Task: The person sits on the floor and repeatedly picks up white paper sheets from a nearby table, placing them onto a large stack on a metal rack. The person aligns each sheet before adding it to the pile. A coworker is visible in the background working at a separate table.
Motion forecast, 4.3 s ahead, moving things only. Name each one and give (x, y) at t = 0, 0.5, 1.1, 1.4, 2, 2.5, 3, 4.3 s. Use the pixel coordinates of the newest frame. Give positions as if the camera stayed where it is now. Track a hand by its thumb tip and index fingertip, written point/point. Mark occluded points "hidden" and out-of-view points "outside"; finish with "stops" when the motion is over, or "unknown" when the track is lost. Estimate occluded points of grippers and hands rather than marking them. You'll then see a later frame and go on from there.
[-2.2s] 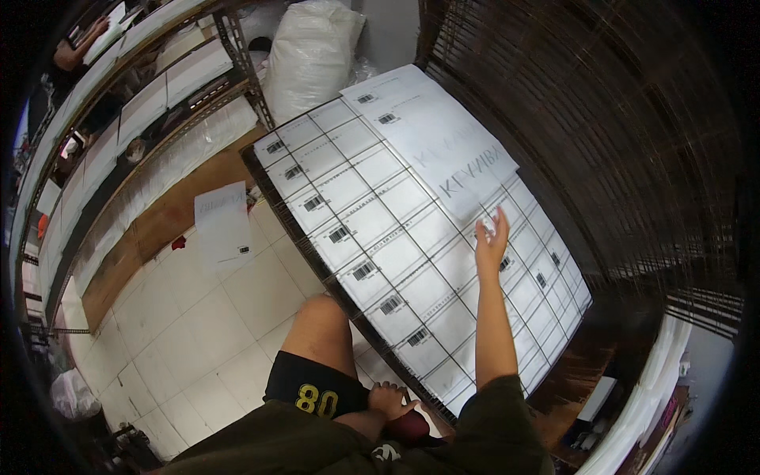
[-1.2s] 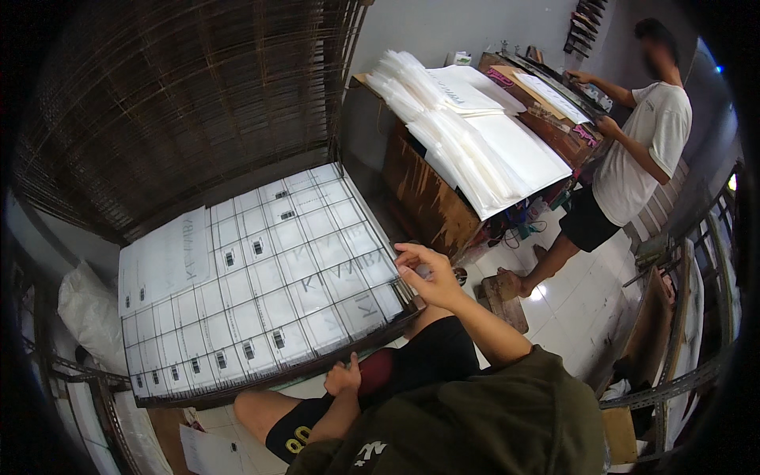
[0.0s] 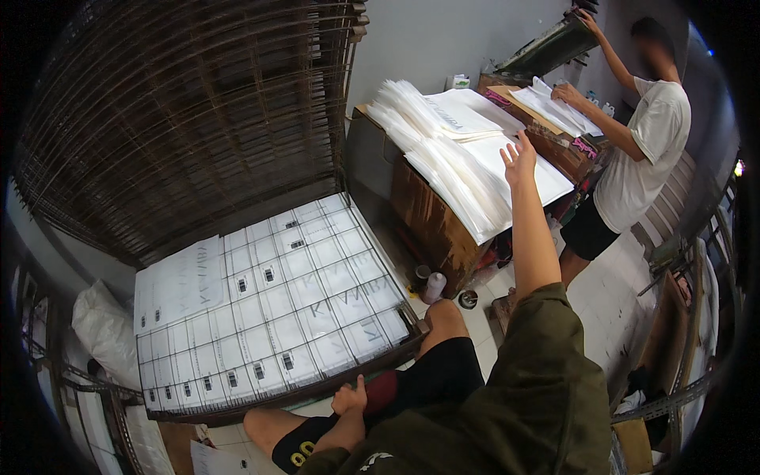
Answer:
white printed KLAMBY sheet: (558, 110) (558, 110) (423, 85) (219, 206) (150, 317) (206, 284) (206, 281) (207, 276)
left hand: (361, 377)/(350, 388) (362, 379)/(351, 390) (367, 376)/(360, 391) (368, 372)/(361, 387) (373, 372)/(370, 386) stops
right hand: (520, 131)/(523, 137) (508, 111)/(508, 131) (446, 43)/(463, 29) (299, 80)/(271, 71) (191, 215)/(169, 205) (250, 259)/(249, 241) (247, 258)/(245, 239) (340, 305)/(336, 283)

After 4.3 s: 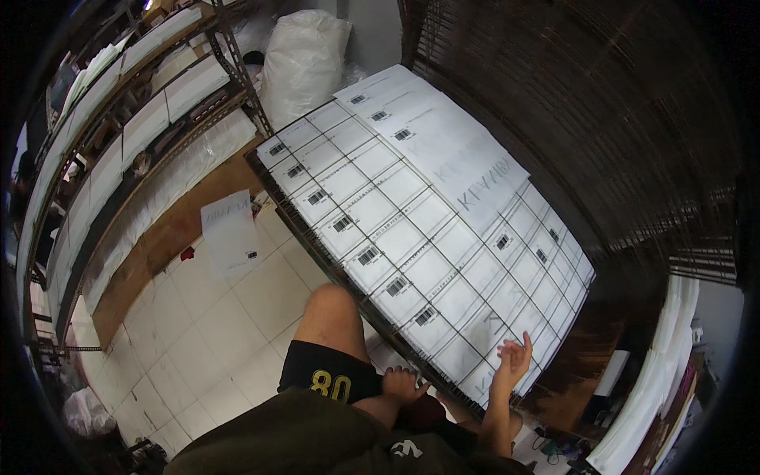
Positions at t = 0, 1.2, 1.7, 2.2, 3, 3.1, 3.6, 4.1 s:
left hand: (428, 385)/(410, 378) (419, 372)/(399, 362) stops
right hand: (507, 346)/(527, 331) (537, 445)/(554, 436) (462, 445)/(474, 436) (462, 444)/(473, 435) (631, 450)/(642, 444) (658, 446)/(662, 439) (667, 427)/(660, 427) (677, 424)/(664, 427)

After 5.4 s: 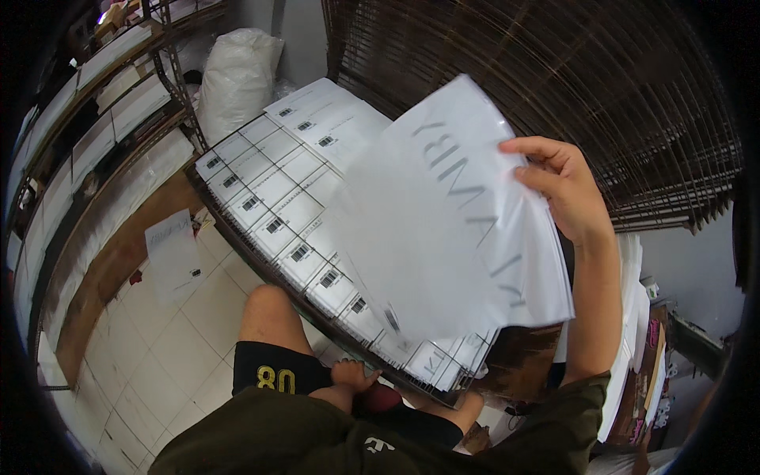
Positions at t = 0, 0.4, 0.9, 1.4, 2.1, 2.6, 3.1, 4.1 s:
white printed KLAMBY sheet: (449, 220) (411, 163) (401, 178) (400, 175) stops
white printed KLAMBY sheet: hidden hidden hidden hidden hidden (662, 390) (662, 390) (634, 365)
right hand: (524, 184)/(501, 144) (472, 208)/(480, 184) (447, 217)/(459, 205) (446, 214)/(459, 201) (466, 325)/(479, 312) (463, 412)/(468, 410) (505, 407)/(514, 399) (632, 377)/(625, 372)

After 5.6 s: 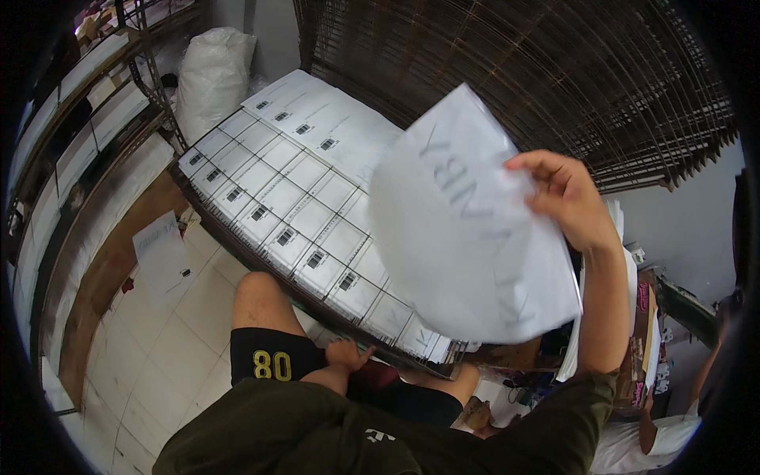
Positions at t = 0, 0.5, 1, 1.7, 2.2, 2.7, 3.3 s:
white printed KLAMBY sheet: (473, 226) (401, 162) (405, 178) stops
right hand: (538, 209)/(509, 167) (462, 201)/(467, 183) (454, 205)/(460, 192) (461, 222)/(473, 209) (451, 345)/(463, 330) (514, 367)/(533, 348) (635, 351)/(632, 345)

